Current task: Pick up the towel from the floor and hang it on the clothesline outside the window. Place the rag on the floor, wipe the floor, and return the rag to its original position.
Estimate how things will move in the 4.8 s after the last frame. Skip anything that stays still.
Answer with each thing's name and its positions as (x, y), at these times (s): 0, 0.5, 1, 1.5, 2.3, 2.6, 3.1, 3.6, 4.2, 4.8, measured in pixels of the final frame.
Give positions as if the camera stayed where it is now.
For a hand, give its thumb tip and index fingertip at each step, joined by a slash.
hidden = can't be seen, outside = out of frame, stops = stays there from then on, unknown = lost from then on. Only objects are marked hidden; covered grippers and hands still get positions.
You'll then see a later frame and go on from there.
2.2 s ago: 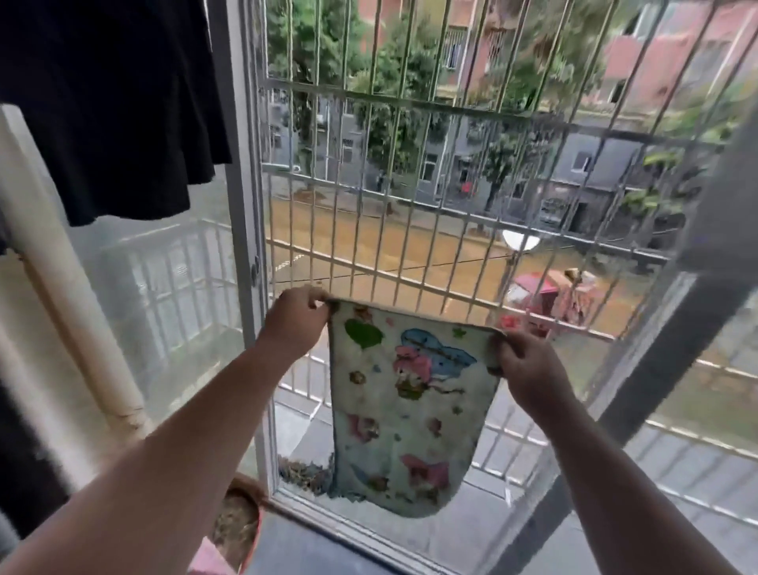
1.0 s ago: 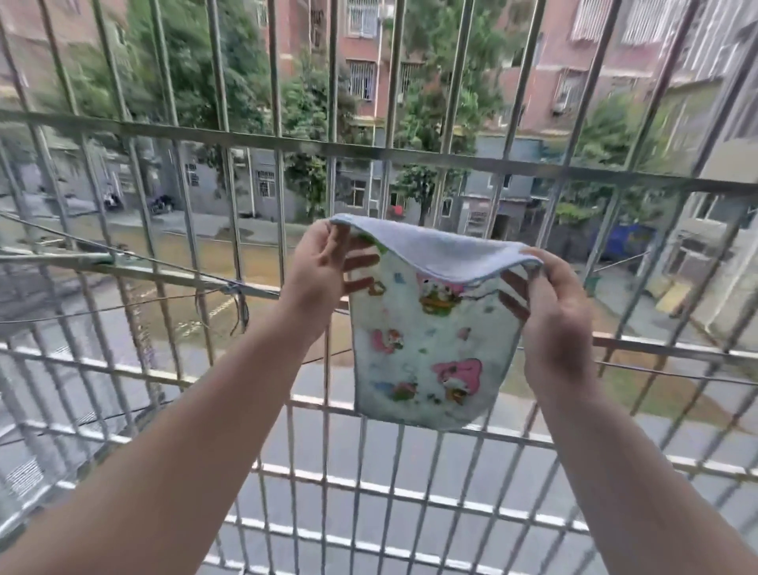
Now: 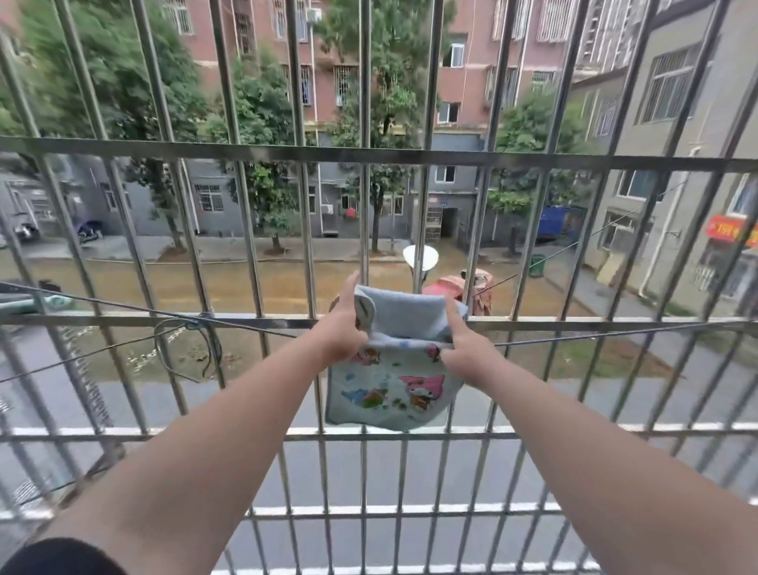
white cartoon-print towel: (397, 350) (401, 409) (408, 383) (402, 409) hidden hidden hidden hidden hidden hidden
left hand: (358, 335)/(357, 268) (358, 354)/(362, 356) (396, 341)/(403, 309) (651, 526)/(675, 468) unknown
right hand: (449, 350)/(447, 290) (458, 362)/(448, 359) (479, 359)/(462, 334) outside unknown

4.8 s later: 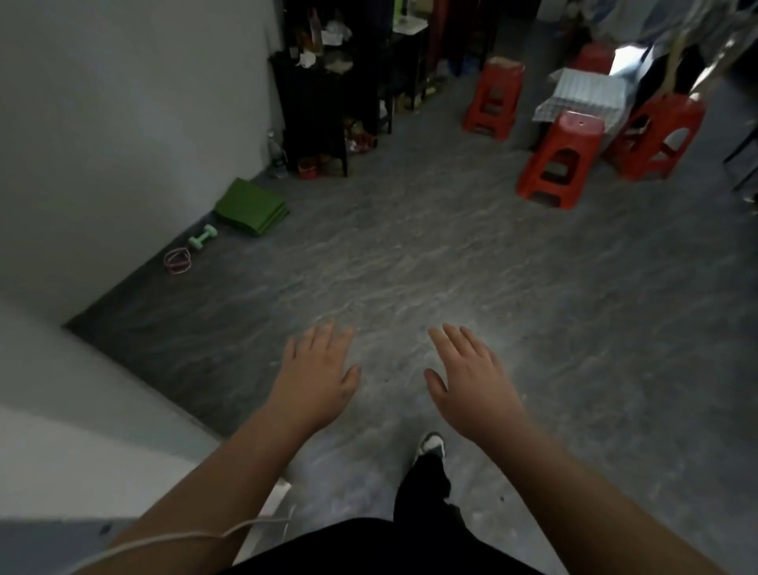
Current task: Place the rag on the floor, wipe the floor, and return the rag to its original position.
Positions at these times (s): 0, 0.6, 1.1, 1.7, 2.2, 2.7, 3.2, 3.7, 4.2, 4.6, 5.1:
olive rag with yellow edges: hidden (339, 68) (339, 68) (339, 68) (339, 68) (339, 68) (338, 67) (331, 50) (303, 20) (336, 24) (397, 49)
left hand: (359, 364)/(348, 327) (342, 172)/(329, 154) (306, 83)/(299, 69) (328, 29)/(322, 18) (334, 18)/(330, 10) (329, 38)/(327, 36) (334, 68)/(330, 72) (327, 54)/(325, 57) (308, 20)/(304, 25) (355, 27)/(352, 24) (395, 55)/(403, 41)
right hand: (427, 366)/(436, 322) (381, 165)/(381, 143) (332, 77)/(334, 61) (346, 29)/(346, 15) (351, 15)/(351, 4) (345, 32)/(346, 28) (345, 61)/(346, 62) (333, 40)/(332, 44) (308, 15)/(298, 18) (334, 20)/(327, 16) (402, 46)/(399, 50)

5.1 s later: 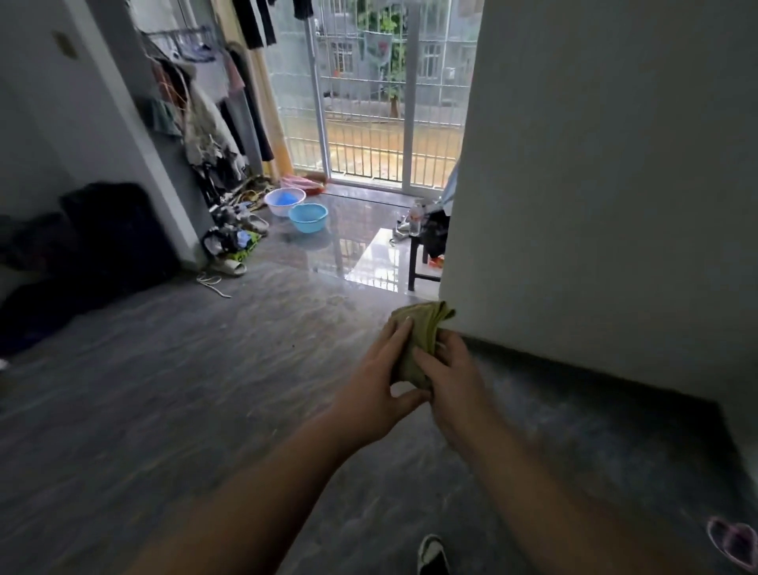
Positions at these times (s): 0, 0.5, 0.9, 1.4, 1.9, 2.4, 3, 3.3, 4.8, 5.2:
olive rag with yellow edges: (419, 338) (346, 264) (310, 249) (330, 221) (343, 224) (353, 274) (367, 322) (365, 317) (364, 327) (367, 307)
left hand: (428, 390)/(407, 316) (332, 262)/(338, 253) (271, 246)/(276, 244) (298, 222)/(301, 217) (315, 224)/(319, 221) (330, 275)/(335, 269) (347, 319)/(346, 317) (352, 311)/(353, 310) (361, 328)/(365, 319) (365, 308)/(367, 300)
right hand: (411, 348)/(413, 329) (349, 268)/(344, 261) (337, 245)/(333, 234) (358, 217)/(357, 212) (364, 220)/(363, 220) (370, 273)/(368, 272) (384, 325)/(386, 324) (378, 316)/(378, 314) (365, 330)/(369, 322) (367, 310)/(371, 304)

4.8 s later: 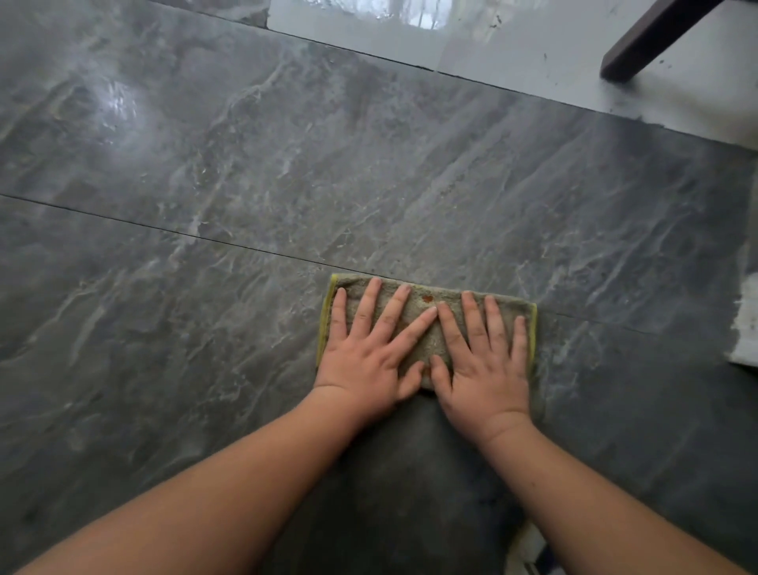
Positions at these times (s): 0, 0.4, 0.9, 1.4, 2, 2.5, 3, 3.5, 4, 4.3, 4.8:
olive rag with yellow edges: (428, 338) (419, 215) (416, 83) (393, 131) (284, 284) (235, 287) (146, 176) (101, 116) (99, 114) (80, 49) (70, 28)
left hand: (421, 362)/(427, 304) (417, 233)/(422, 178) (415, 96)/(424, 41) (395, 142)/(398, 93) (284, 299)/(268, 247) (237, 304)/(206, 257) (146, 190)/(115, 140) (104, 126)/(75, 77) (112, 134)/(69, 75) (85, 62)/(52, 10) (76, 43)/outside
right hand: (436, 361)/(447, 305) (427, 238)/(437, 188) (424, 96)/(436, 43) (399, 146)/(413, 96) (296, 300)/(291, 242) (249, 298)/(230, 244) (152, 185)/(134, 133) (106, 123)/(93, 71) (110, 124)/(98, 73) (79, 52)/(69, 4) (75, 35)/outside

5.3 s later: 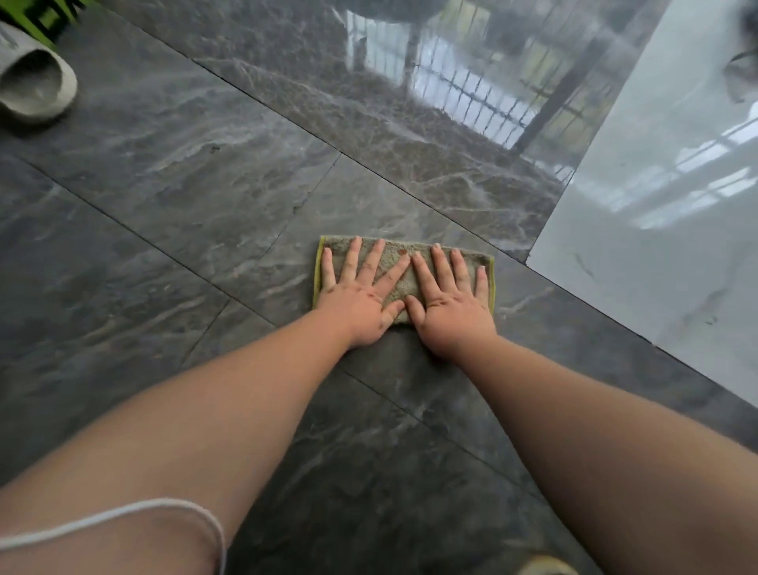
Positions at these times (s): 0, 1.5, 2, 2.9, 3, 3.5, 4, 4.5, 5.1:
olive rag with yellow edges: (404, 285) (387, 328) (264, 394) (200, 229) (203, 235) (324, 314) (383, 425) (223, 382) (92, 255)
left hand: (405, 297)/(406, 251) (385, 334)/(389, 291) (260, 413)/(246, 366) (195, 233)/(181, 197) (200, 239)/(184, 203) (323, 321)/(311, 279) (383, 441)/(372, 393) (230, 401)/(199, 362) (91, 261)/(57, 226)
right hand: (408, 294)/(418, 252) (392, 348)/(403, 300) (270, 414)/(265, 360) (202, 234)/(194, 190) (207, 240)/(198, 197) (331, 326)/(329, 280) (394, 446)/(394, 390) (232, 398)/(210, 351) (94, 258)/(70, 216)

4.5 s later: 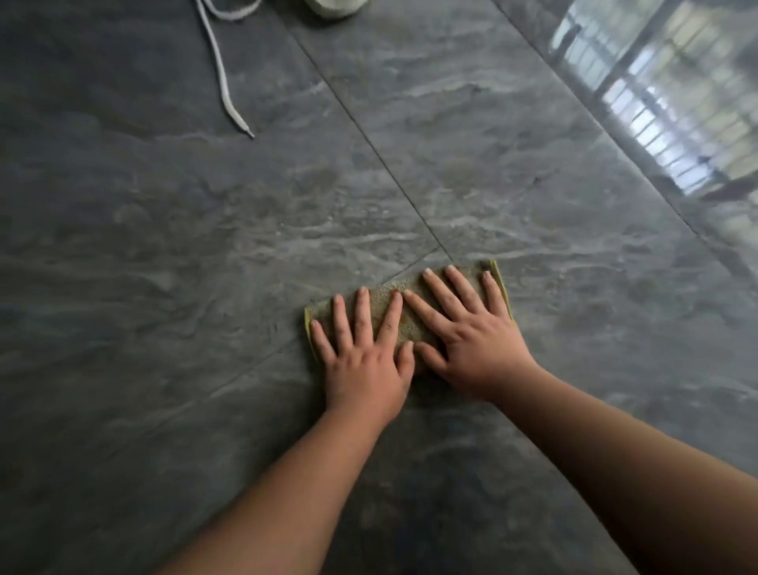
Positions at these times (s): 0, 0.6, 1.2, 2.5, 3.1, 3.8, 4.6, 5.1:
olive rag with yellow edges: (410, 325) (337, 160) (325, 118) (466, 81) (564, 217) (557, 249) (568, 498) (628, 543)
left hand: (407, 345)/(392, 296) (334, 164)/(320, 123) (325, 123)/(316, 82) (468, 90)/(455, 50) (565, 227)/(579, 180) (556, 256)/(581, 214) (552, 504)/(602, 473) (613, 549)/(669, 523)
right hand: (416, 344)/(410, 291) (340, 163)/(334, 117) (330, 121)/(331, 82) (477, 87)/(467, 48) (578, 227)/(596, 184) (555, 263)/(590, 227) (554, 519)/(611, 486) (613, 564)/(678, 540)

